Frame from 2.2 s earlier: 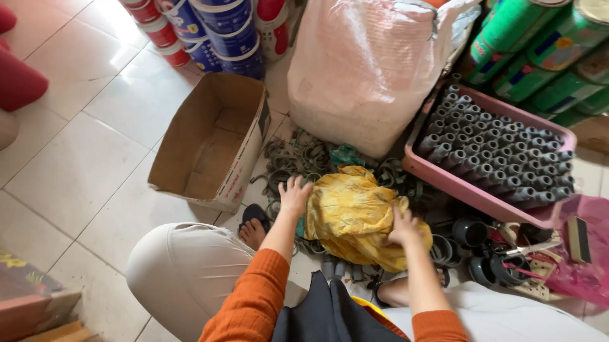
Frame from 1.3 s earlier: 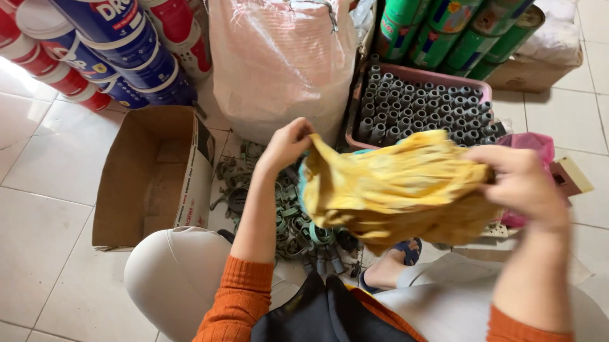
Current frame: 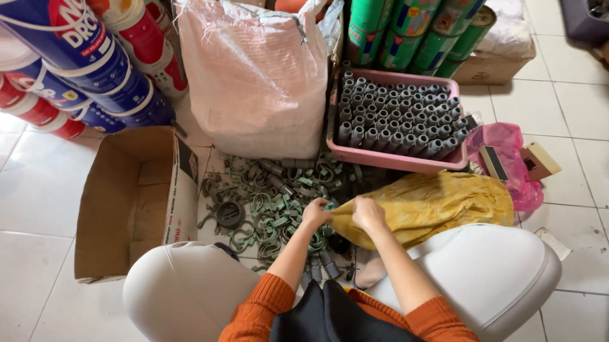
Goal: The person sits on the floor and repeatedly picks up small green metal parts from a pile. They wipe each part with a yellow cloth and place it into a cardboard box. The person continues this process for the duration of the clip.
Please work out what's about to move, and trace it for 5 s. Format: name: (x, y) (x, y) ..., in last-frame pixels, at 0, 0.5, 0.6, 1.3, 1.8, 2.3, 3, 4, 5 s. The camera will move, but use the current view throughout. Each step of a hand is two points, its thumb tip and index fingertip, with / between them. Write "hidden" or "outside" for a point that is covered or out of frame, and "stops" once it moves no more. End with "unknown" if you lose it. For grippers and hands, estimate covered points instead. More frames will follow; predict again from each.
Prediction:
small green pipe clamp: hidden hidden hidden hidden hidden hidden hidden (302, 175) (302, 188)
left hand: (333, 214)/(328, 203) (345, 215)/(337, 212) (340, 210)/(334, 208) (332, 197)/(325, 185) (329, 208)/(337, 190) (322, 194)/(326, 188) (327, 219)/(324, 211) (304, 178)/(302, 164) (315, 191)/(312, 192)
right hand: (358, 214)/(355, 212) (365, 203)/(363, 198) (367, 209)/(366, 204) (334, 206)/(333, 207) (342, 196)/(336, 163) (338, 208)/(337, 212) (347, 193)/(342, 199) (339, 184)/(339, 179) (326, 188)/(325, 183)

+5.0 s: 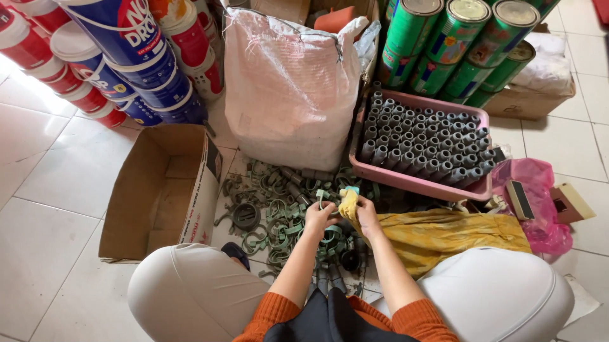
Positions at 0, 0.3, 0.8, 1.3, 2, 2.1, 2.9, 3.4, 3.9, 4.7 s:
left hand: (335, 204)/(331, 204) (344, 206)/(326, 206) (340, 205)/(327, 205) (341, 204)/(328, 204) (342, 207)/(332, 209) (342, 207)/(333, 210) (343, 210)/(333, 210) (342, 207)/(330, 209) (343, 207)/(328, 207) (340, 202)/(319, 196)
right hand: (346, 202)/(345, 197) (341, 208)/(344, 200) (362, 197)/(361, 192) (353, 205)/(353, 198) (345, 204)/(347, 201) (347, 202)/(349, 199) (351, 203)/(352, 201) (347, 204)/(349, 199) (350, 201)/(352, 197) (357, 193)/(358, 194)

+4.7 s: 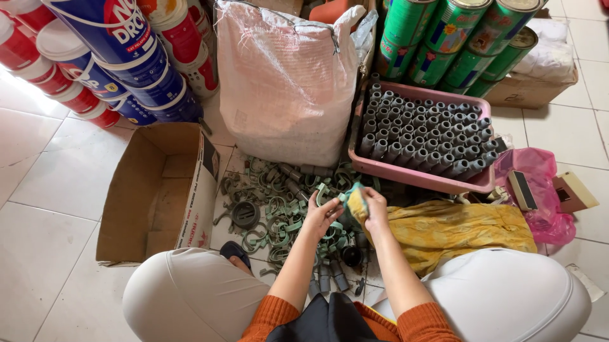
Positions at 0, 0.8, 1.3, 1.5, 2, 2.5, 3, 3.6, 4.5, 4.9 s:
small green pipe clamp: (324, 195) (334, 203) (334, 201) (330, 201) (328, 203) (327, 205) (328, 204) (331, 194) (324, 192) (330, 192)
left hand: (339, 199)/(317, 193) (342, 204)/(342, 203) (342, 201)/(342, 200) (338, 202)/(339, 199) (336, 203)/(337, 204) (336, 205)/(336, 207) (338, 202)/(338, 206) (332, 195)/(331, 195) (329, 194)/(332, 194) (339, 196)/(341, 196)
right hand: (357, 190)/(357, 191) (362, 189)/(358, 190) (350, 193)/(350, 191) (340, 202)/(342, 195) (343, 205)/(340, 201) (341, 204)/(340, 201) (343, 201)/(340, 199) (349, 197)/(348, 195) (356, 194)/(354, 191) (359, 195)/(359, 192)

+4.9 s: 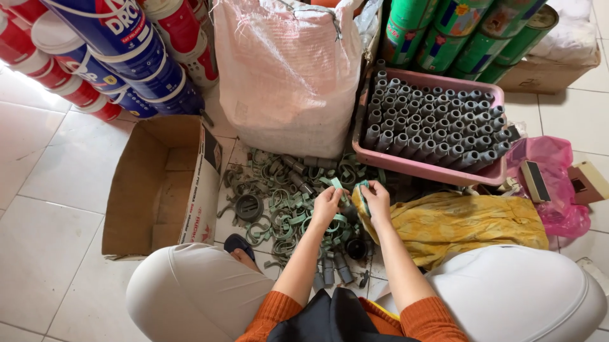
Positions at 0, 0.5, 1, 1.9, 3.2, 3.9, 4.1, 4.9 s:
small green pipe clamp: (332, 184) (344, 188) (350, 199) stops
left hand: (341, 189)/(344, 189) (351, 202)/(348, 190) (355, 212)/(352, 200) (354, 211)/(352, 201) (354, 210)/(351, 206) (353, 215)/(352, 209) (348, 209)/(349, 205) (351, 213)/(349, 211)
right hand: (362, 187)/(362, 184) (345, 192)/(349, 183) (358, 188)/(360, 184) (346, 197)/(353, 188) (351, 195)/(356, 186) (360, 187)/(360, 187) (351, 193)/(356, 187) (355, 192)/(359, 188)

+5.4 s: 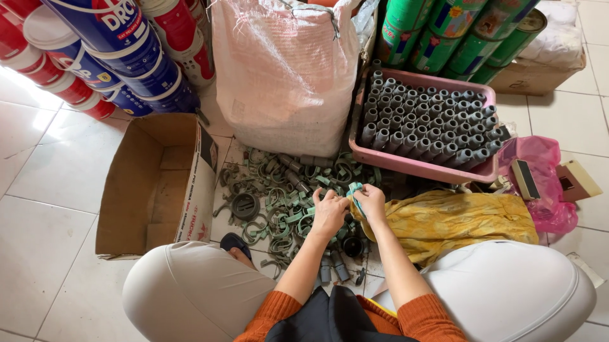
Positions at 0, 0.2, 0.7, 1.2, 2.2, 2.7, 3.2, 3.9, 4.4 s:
small green pipe clamp: (349, 195) (350, 194) (349, 195) (347, 190) (344, 198) (339, 197) (332, 191) (341, 199) (343, 199)
left hand: (347, 213)/(345, 209) (350, 211)/(348, 207) (351, 205)/(348, 204) (353, 199)/(352, 197) (348, 208)/(346, 204) (343, 208)/(340, 203) (340, 209)/(339, 207) (343, 206)/(341, 203) (343, 204)/(340, 202)

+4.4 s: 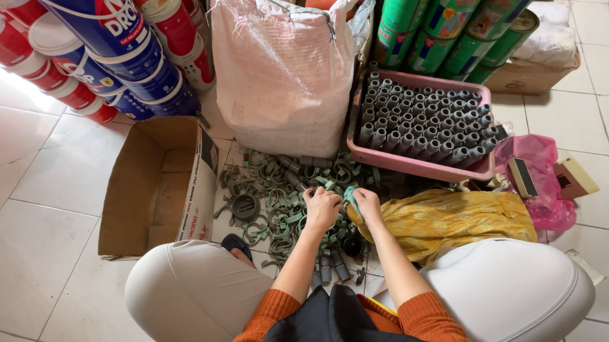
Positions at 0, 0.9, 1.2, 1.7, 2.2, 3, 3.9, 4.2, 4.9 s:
small green pipe clamp: (341, 199) (339, 186) (338, 183) (329, 185) (320, 172) (336, 183) (343, 196) (342, 202) (337, 200)
left hand: (341, 204)/(338, 203) (343, 198)/(341, 195) (339, 193)/(338, 190) (340, 195)/(332, 193) (320, 181)/(313, 174) (336, 192)/(332, 185) (346, 202)/(342, 200) (346, 210)/(343, 205) (337, 206)/(336, 202)
right hand: (353, 192)/(351, 191) (345, 191)/(342, 191) (344, 194)/(339, 189) (337, 199)/(337, 202) (359, 206)/(360, 202) (367, 187)/(371, 186) (340, 199)/(351, 180) (338, 198)/(342, 181) (342, 188)/(341, 189)

